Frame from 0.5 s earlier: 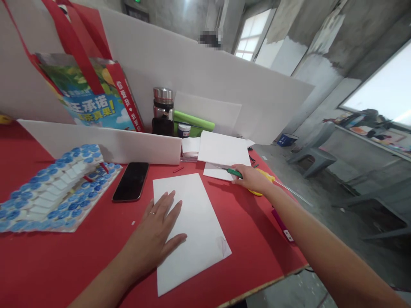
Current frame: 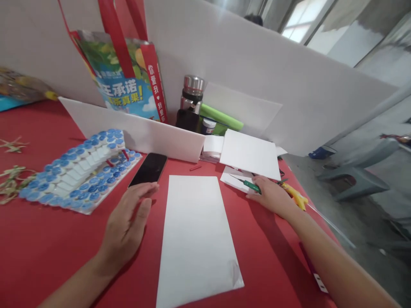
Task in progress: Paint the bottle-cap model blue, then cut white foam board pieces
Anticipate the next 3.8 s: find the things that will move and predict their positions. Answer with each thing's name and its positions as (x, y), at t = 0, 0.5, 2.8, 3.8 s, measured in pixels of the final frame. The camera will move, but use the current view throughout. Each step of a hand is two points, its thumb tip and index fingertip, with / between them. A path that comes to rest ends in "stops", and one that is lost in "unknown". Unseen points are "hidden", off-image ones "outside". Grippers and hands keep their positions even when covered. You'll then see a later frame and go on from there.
white foam board with dented corner: (196, 233) (196, 233) (196, 233) (186, 232)
green utility knife: (250, 185) (239, 210) (219, 227) (251, 194)
left hand: (147, 197)/(156, 185) (120, 247)/(126, 210) unknown
right hand: (248, 192)/(252, 187) (232, 212)/(239, 224) (219, 235)/(218, 229) (235, 191)/(235, 193)

